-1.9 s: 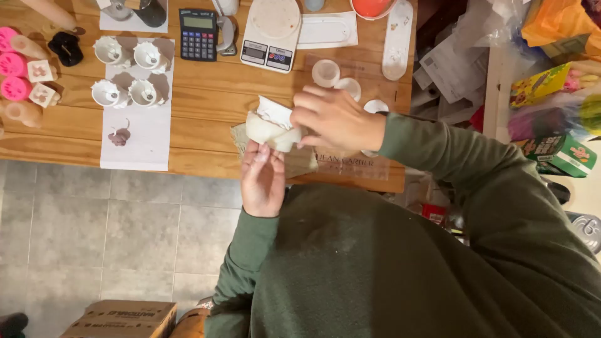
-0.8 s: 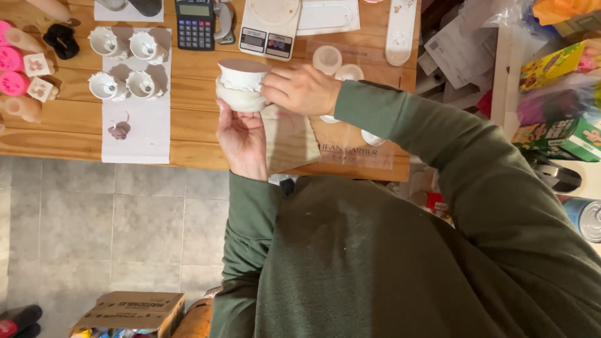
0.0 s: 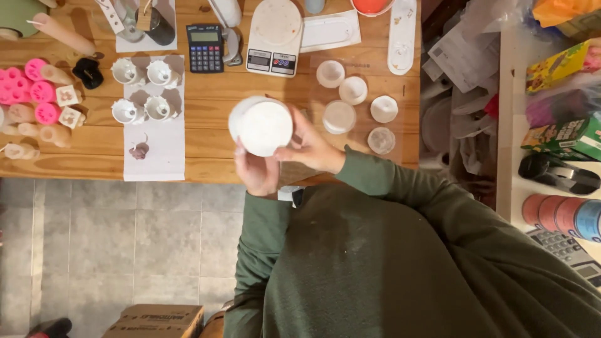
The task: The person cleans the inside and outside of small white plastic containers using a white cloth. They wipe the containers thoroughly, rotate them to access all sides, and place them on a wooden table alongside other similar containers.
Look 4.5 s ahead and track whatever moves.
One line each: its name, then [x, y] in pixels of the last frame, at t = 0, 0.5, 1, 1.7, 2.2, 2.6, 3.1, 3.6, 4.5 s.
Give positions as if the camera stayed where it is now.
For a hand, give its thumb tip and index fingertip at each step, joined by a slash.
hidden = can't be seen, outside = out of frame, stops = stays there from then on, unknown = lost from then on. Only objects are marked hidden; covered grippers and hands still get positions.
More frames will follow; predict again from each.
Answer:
white cast pot in translucent silicone mold: [261, 127] [294, 148] [295, 152] [284, 165] [300, 199] [301, 201] [300, 200] [309, 205] [313, 217]
left hand: [237, 143]/[241, 119] [283, 165]/[283, 142] [274, 149]/[287, 125] [257, 150]/[262, 149] [280, 197]/[275, 192] [280, 208]/[275, 211] [276, 204]/[290, 177] [285, 204]/[298, 189] [294, 221]/[302, 208]
right hand: [269, 160]/[271, 99] [300, 167]/[285, 123] [305, 171]/[289, 123] [296, 182]/[281, 124] [309, 212]/[287, 177] [330, 192]/[299, 181] [320, 188]/[299, 178] [325, 180]/[305, 181] [318, 192]/[297, 191]

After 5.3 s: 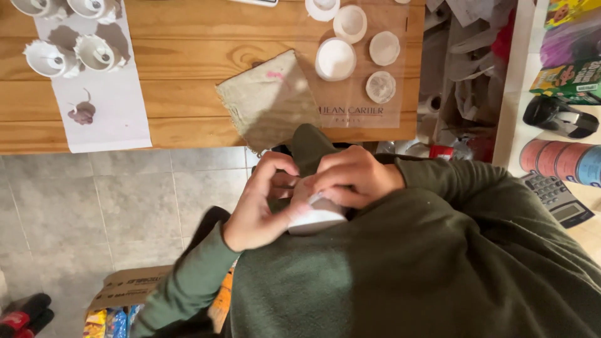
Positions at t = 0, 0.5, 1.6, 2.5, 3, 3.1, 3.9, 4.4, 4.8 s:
white cast pot in translucent silicone mold: [316, 207] [328, 227] [285, 89] [282, 75] [301, 86] [303, 89] [300, 80] [298, 87] [296, 89]
left hand: [309, 203]/[297, 174] [321, 230]/[309, 204] [269, 83]/[271, 81] [281, 91]/[262, 77] [306, 124]/[273, 113] [310, 131]/[279, 120] [294, 112]/[262, 110] [286, 125]/[267, 122] [279, 123]/[264, 118]
right hand: [325, 193]/[313, 193] [333, 224]/[320, 222] [281, 118]/[289, 60] [292, 79]/[284, 83] [340, 105]/[317, 95] [339, 107]/[317, 98] [294, 119]/[312, 45] [297, 122]/[306, 54] [300, 131]/[304, 63]

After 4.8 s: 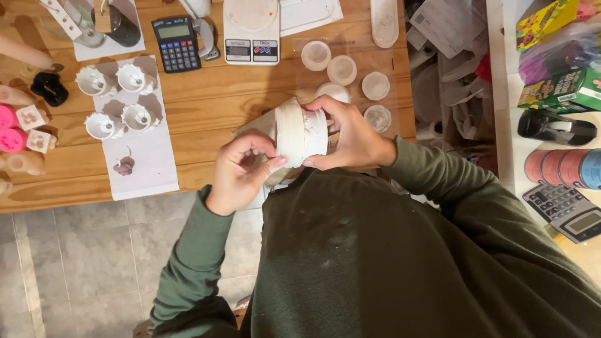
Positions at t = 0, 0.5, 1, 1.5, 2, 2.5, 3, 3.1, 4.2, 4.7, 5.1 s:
white cast pot in translucent silicone mold: [300, 132] [304, 140] [325, 186] [303, 130] [306, 131] [321, 122] [315, 139] [313, 143] [273, 108] [272, 104] [272, 102]
left hand: [288, 161]/[276, 157] [304, 170]/[282, 177] [313, 217]/[295, 232] [305, 157]/[279, 126] [304, 143]/[289, 126] [328, 144]/[311, 138] [314, 164]/[292, 165] [310, 170]/[287, 168] [275, 127]/[254, 92] [273, 124]/[259, 98] [272, 125]/[255, 107]
right hand: [307, 166]/[306, 112] [314, 154]/[307, 131] [347, 189]/[310, 178] [325, 108]/[293, 133] [311, 152]/[303, 122] [320, 164]/[315, 115] [326, 165]/[318, 132] [326, 168]/[314, 136] [283, 149]/[284, 113] [270, 150]/[278, 110] [260, 146]/[276, 102]

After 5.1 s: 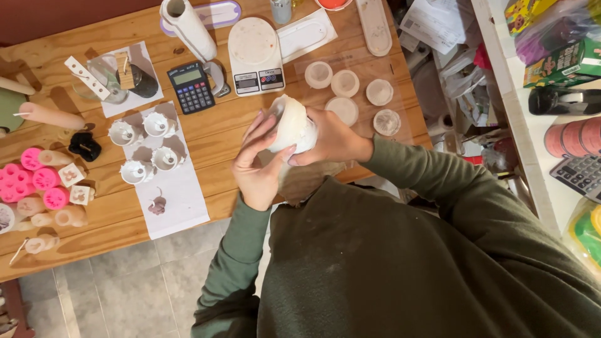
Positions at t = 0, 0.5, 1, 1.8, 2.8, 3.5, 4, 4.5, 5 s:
white cast pot in translucent silicone mold: [292, 126] [293, 138] [317, 185] [302, 141] [298, 136] [307, 152] [307, 171] [313, 189] [302, 152]
left hand: [296, 148]/[279, 134] [298, 167]/[276, 168] [303, 221]/[289, 217] [304, 166]/[288, 138] [302, 164]/[289, 159] [290, 160]/[290, 144] [304, 178]/[289, 155] [284, 178]/[289, 167] [289, 190]/[289, 152]
right hand: [286, 168]/[294, 125] [305, 169]/[297, 116] [343, 219]/[320, 166] [322, 180]/[308, 145] [308, 167]/[306, 119] [307, 176]/[310, 163] [314, 177]/[292, 144] [313, 168]/[307, 166] [314, 159]/[312, 141]

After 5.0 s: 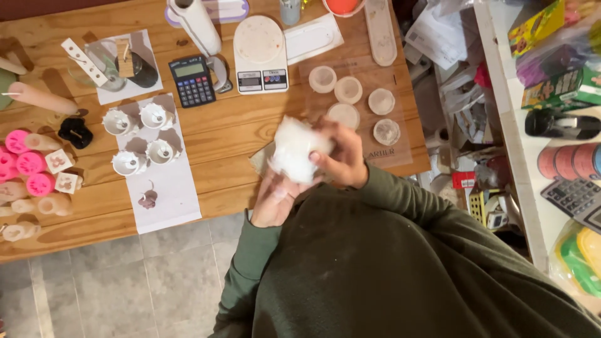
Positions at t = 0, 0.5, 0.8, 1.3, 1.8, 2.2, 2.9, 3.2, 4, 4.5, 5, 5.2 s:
white cast pot in translucent silicone mold: [300, 150] [294, 157] [300, 181] [316, 201] [301, 181] [293, 163] [296, 140] [281, 135] [294, 147] [305, 153] [291, 141] [295, 135]
left hand: [284, 188]/[286, 151] [316, 187]/[283, 147] [323, 214]/[290, 166] [327, 239]/[311, 184] [313, 206]/[283, 158] [298, 196]/[275, 148] [290, 158]/[254, 107] [301, 163]/[260, 128] [275, 150]/[278, 140] [311, 183]/[282, 139] [284, 166]/[274, 126] [319, 181]/[259, 114]
right hand: [312, 158]/[311, 139] [305, 172]/[337, 157] [327, 200]/[352, 196] [345, 231]/[384, 219] [319, 185]/[355, 184] [308, 150]/[335, 161] [295, 116]/[299, 115] [299, 141]/[308, 140] [309, 178]/[325, 159] [315, 143]/[338, 156] [307, 164]/[310, 146] [300, 120]/[306, 128]

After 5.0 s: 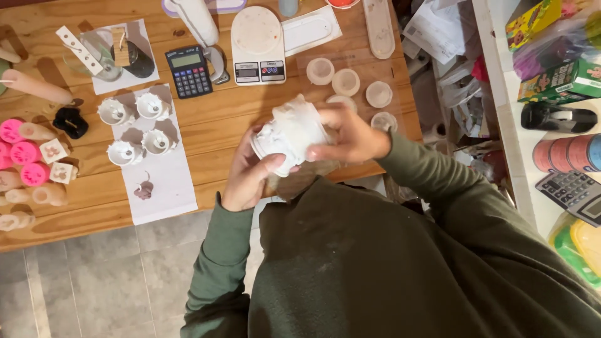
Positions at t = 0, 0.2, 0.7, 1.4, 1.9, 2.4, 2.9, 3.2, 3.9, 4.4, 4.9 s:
white cast pot in translucent silicone mold: [290, 135] [294, 129] [296, 136] [301, 142] [286, 138] [292, 141] [299, 148] [294, 141] [302, 143] [295, 137] [299, 147]
left hand: [283, 160]/[274, 122] [318, 175]/[258, 109] [307, 168]/[276, 125] [313, 172]/[281, 133] [292, 158]/[273, 137] [278, 148]/[279, 141] [308, 178]/[281, 138] [295, 168]/[272, 129] [307, 174]/[285, 132] [321, 179]/[279, 126] [303, 179]/[282, 138]
right hand: [306, 157]/[309, 140] [299, 114]/[305, 122] [296, 112]/[299, 120] [307, 132]/[322, 142] [299, 153]/[309, 142] [307, 168]/[304, 134] [302, 134]/[313, 133] [303, 114]/[312, 121] [314, 127]/[328, 126] [306, 152]/[317, 136] [317, 149]/[322, 136]

